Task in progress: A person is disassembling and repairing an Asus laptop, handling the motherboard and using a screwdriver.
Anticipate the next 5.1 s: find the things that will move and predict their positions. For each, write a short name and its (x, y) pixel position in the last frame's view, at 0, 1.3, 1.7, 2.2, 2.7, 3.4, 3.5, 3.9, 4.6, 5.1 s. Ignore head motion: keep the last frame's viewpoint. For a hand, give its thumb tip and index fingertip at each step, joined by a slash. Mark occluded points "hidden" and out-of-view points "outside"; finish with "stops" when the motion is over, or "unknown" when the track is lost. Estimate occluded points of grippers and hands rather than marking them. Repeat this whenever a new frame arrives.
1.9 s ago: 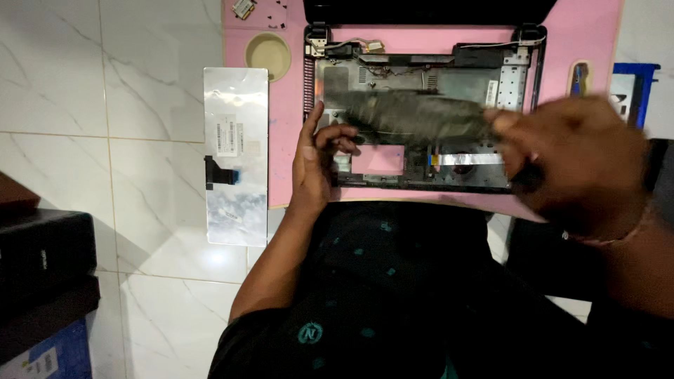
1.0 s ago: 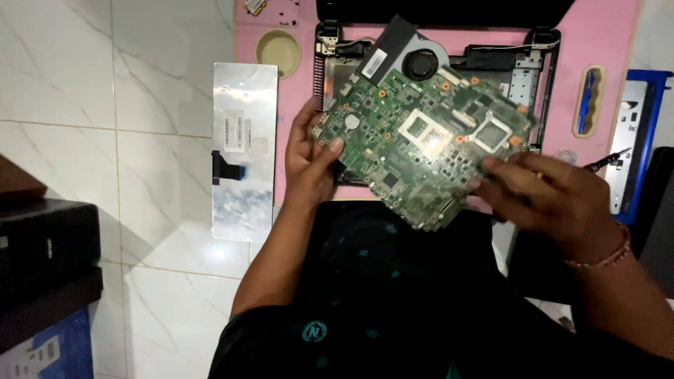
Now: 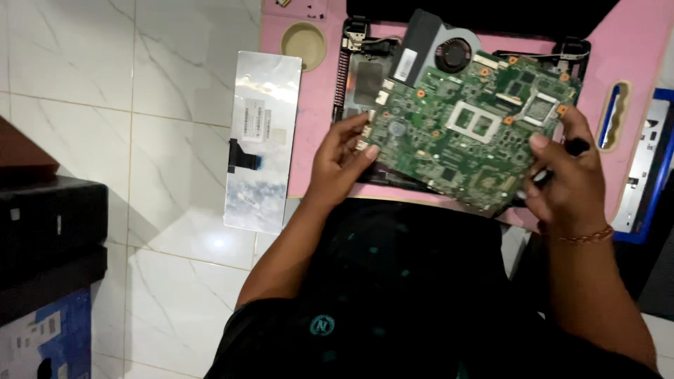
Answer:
green laptop motherboard: (469, 119) (446, 126) (441, 121) (442, 129) (417, 115) (411, 116) (412, 116) (410, 116) stops
black and white screwdriver: (571, 152) (543, 147) (539, 140) (537, 152) (507, 144) (498, 145) (499, 143) (496, 143) (489, 148) (496, 129)
left hand: (374, 152)/(364, 120) (330, 159)/(319, 137) (331, 157)/(329, 119) (329, 152)/(329, 136) (328, 151)/(330, 124) (324, 157)/(328, 120) (324, 157)/(328, 121) (321, 158)/(328, 122) (335, 159)/(331, 124) (335, 159)/(331, 121)
right hand: (534, 138)/(556, 111) (512, 120)/(530, 83) (509, 115)/(524, 79) (513, 124)/(521, 92) (479, 110)/(483, 76) (469, 111)/(468, 82) (472, 111)/(475, 81) (469, 111)/(476, 79) (460, 119)/(483, 116) (464, 113)/(476, 81)

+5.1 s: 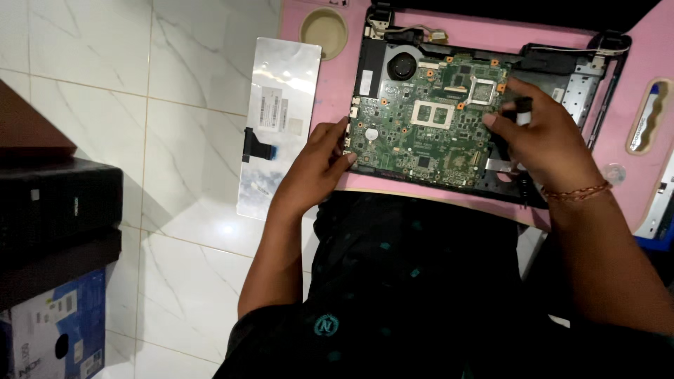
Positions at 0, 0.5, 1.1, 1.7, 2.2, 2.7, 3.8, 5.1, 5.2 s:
black and white screwdriver: (521, 132) (523, 112) (529, 115) (518, 172) (514, 183) (521, 181) (536, 178) (507, 175) (505, 174)
left hand: (352, 157)/(349, 118) (352, 156)/(349, 117) (352, 155)/(350, 118) (389, 154)/(373, 98) (464, 191)/(495, 143) (474, 185)/(463, 174) (455, 198)/(467, 157) (460, 202)/(475, 157) (460, 201)/(473, 157)
right hand: (488, 114)/(502, 80) (492, 114)/(500, 113) (497, 122)/(500, 96) (511, 184)/(506, 155) (510, 193)/(509, 158) (512, 195)/(518, 166) (510, 178)/(500, 156) (490, 171)/(486, 156) (490, 170)/(484, 156)

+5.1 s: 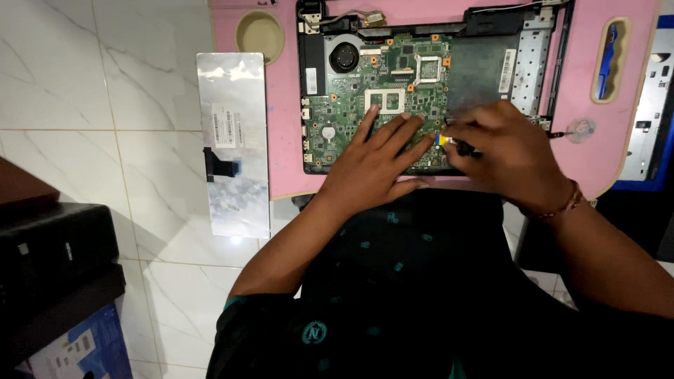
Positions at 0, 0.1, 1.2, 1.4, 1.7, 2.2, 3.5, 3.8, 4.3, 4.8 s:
black and white screwdriver: (470, 148) (468, 148) (466, 148) (466, 149) (469, 146) (468, 147) (457, 150) stops
right hand: (452, 147)/(445, 132) (452, 146)/(444, 133) (451, 149)/(442, 131) (451, 151)/(444, 134) (456, 153)/(457, 144) (453, 155)/(456, 141) (464, 157)/(466, 145) (457, 157)/(466, 146) (455, 162)/(452, 135) (458, 160)/(451, 132)

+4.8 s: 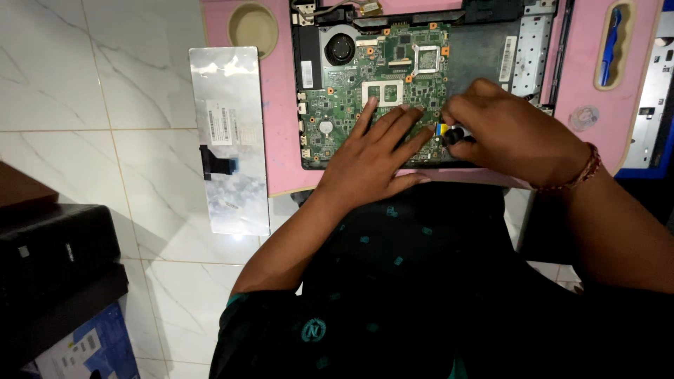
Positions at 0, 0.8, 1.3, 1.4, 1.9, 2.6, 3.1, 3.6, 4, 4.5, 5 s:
black and white screwdriver: (456, 136) (453, 134) (467, 131) (468, 132) (467, 136) (546, 139) (558, 167) (563, 199) (563, 199) (563, 199) hidden
silver ribbon cable with yellow ends: (444, 130) (443, 128) (445, 128) (445, 128) (446, 129) (484, 130) stops
left hand: (429, 178)/(432, 128) (430, 177)/(433, 130) (431, 177)/(434, 131) (431, 176)/(434, 131) (431, 179)/(434, 131) (431, 180)/(437, 128) (431, 186)/(438, 130) (432, 187)/(438, 128) (432, 185)/(437, 128) (430, 184)/(439, 129) (439, 189)/(441, 128)
right hand: (458, 152)/(449, 123) (455, 148)/(448, 122) (452, 144)/(455, 122) (452, 142)/(456, 123) (452, 144)/(454, 124) (487, 144)/(498, 130) (535, 148)/(533, 125) (460, 197)/(465, 135) (454, 185)/(458, 134) (456, 186)/(458, 129) (478, 171)/(483, 126)

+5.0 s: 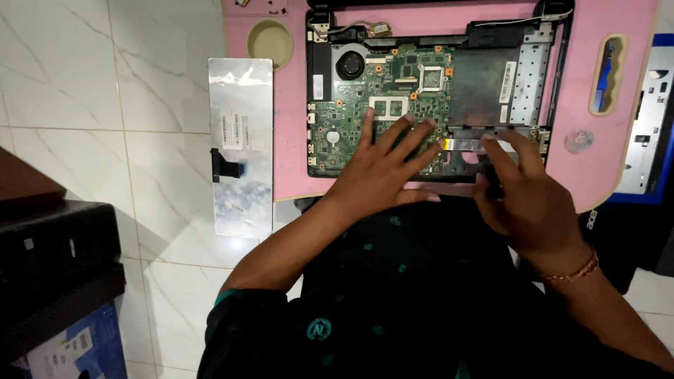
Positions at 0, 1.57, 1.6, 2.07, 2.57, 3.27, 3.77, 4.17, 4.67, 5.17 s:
black and white screwdriver: hidden hidden hidden hidden hidden (614, 163) (554, 156) (535, 148) (488, 170) (496, 168)
left hand: (439, 200)/(443, 142) (278, 12)/(260, 5) (278, 12)/(260, 5) (275, 14)/(259, 5) (294, 36)/(298, 23) (385, 121)/(379, 105) (385, 121)/(384, 88) (384, 123)/(379, 88) (403, 164)/(397, 123) (404, 166)/(400, 125)
right hand: (477, 185)/(482, 141) (485, 179)/(485, 144) (485, 178)/(485, 144) (487, 179)/(486, 144) (485, 174)/(486, 141) (577, 157)/(590, 146) (560, 182)/(586, 160) (557, 138)/(558, 143) (508, 173)/(558, 164) (517, 173)/(570, 171)

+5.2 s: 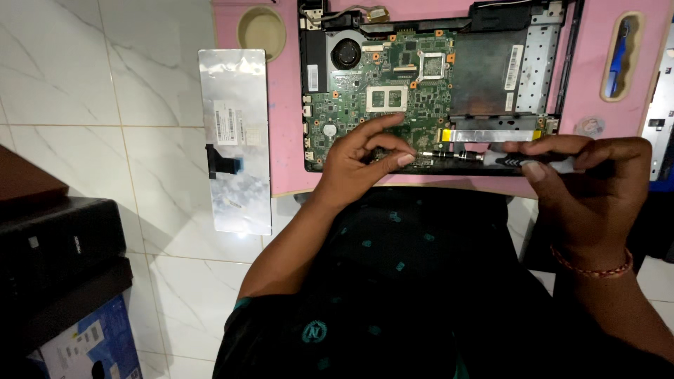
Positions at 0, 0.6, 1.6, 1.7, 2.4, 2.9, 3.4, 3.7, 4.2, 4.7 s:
black and white screwdriver: (503, 160) (486, 177) (525, 132) (522, 128) (507, 122) (487, 125) (491, 118) (495, 96) (458, 86) (450, 76)
left hand: (406, 160)/(401, 117) (406, 162)/(402, 117) (422, 174)/(424, 136) (427, 179)/(426, 142) (426, 183)/(425, 144) (427, 183)/(425, 144) (427, 183)/(425, 143) (422, 182)/(420, 147) (418, 185)/(415, 152) (416, 184)/(415, 150)
right hand: (526, 166)/(584, 164) (518, 199)/(558, 197) (544, 139)/(593, 131) (539, 134)/(585, 121) (510, 138)/(542, 110) (491, 142)/(495, 126) (496, 136)/(492, 105) (498, 109)/(514, 81) (457, 97)/(482, 61) (450, 90)/(470, 51)

